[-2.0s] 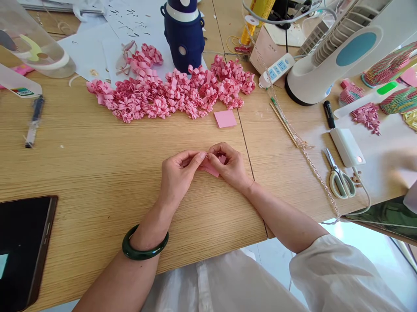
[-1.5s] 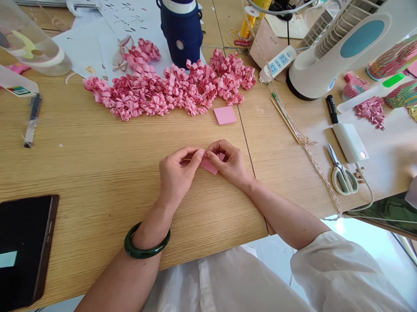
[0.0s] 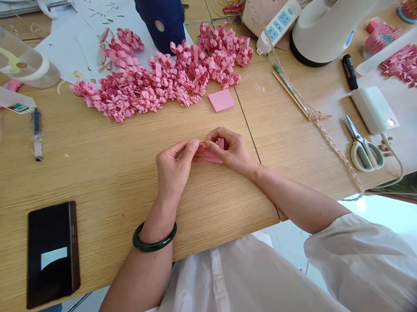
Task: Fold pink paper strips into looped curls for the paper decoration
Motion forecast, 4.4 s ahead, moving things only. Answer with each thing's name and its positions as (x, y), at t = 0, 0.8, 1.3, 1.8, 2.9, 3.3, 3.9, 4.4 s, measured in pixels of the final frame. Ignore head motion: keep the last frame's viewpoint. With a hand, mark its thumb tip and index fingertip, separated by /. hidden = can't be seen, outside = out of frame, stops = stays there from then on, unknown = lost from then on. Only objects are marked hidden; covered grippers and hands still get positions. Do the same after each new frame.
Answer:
pink slitted paper square: (211, 152) (213, 152) (210, 151) (210, 151) (210, 153) (210, 151) (206, 147) (201, 145)
left hand: (198, 139)/(203, 144) (201, 145)/(201, 147) (201, 144)/(201, 147) (196, 139)/(203, 143) (202, 144)/(201, 146) (202, 142)/(202, 145) (198, 136)/(196, 139) (194, 136)/(192, 139)
right hand: (203, 141)/(206, 145) (204, 143)/(206, 146) (202, 143)/(205, 145) (203, 140)/(206, 145) (204, 143)/(206, 146) (203, 139)/(203, 142) (199, 137)/(201, 140) (194, 134)/(198, 136)

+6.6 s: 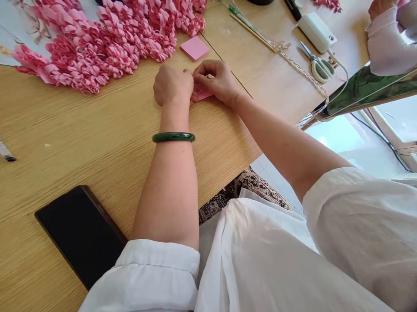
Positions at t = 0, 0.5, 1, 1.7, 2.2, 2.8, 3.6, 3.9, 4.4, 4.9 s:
right hand: (186, 78)/(195, 80) (195, 75)/(197, 81) (193, 75)/(195, 83) (196, 76)/(196, 83) (197, 78)/(196, 86) (199, 77)/(199, 86) (198, 82)/(200, 87) (199, 81)/(203, 88) (199, 82)/(201, 86) (199, 78)/(198, 86)

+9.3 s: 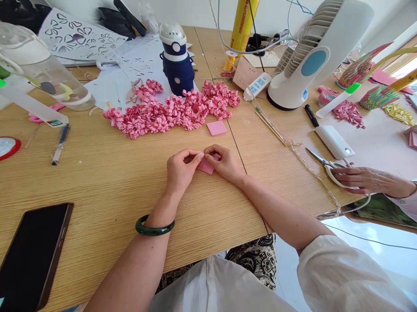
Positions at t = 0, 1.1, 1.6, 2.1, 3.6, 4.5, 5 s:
pink slitted paper square: (206, 165) (205, 166) (205, 165) (206, 164) (207, 163) (201, 152) (199, 148)
left hand: (203, 154)/(202, 155) (202, 153)/(203, 153) (202, 153)/(203, 154) (202, 154)/(203, 155) (199, 150)/(202, 154) (215, 154)/(209, 145) (206, 146)/(202, 143)
right hand: (203, 154)/(204, 157) (202, 154)/(204, 157) (204, 155)/(204, 156) (203, 155)/(204, 157) (203, 154)/(205, 156) (205, 147)/(206, 148) (205, 143)/(205, 148)

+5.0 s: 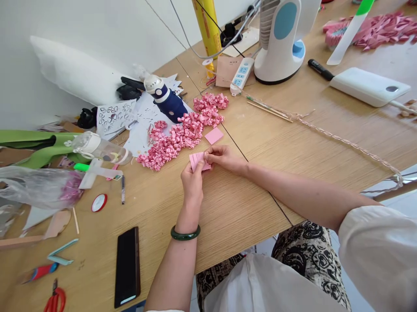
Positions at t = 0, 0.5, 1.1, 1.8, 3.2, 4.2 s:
pink slitted paper square: (200, 161) (200, 168) (199, 168) (199, 173) stops
left hand: (204, 158)/(203, 156) (206, 163)/(203, 161) (205, 165)/(204, 163) stops
right hand: (201, 156)/(205, 159) (201, 162)/(204, 163) stops

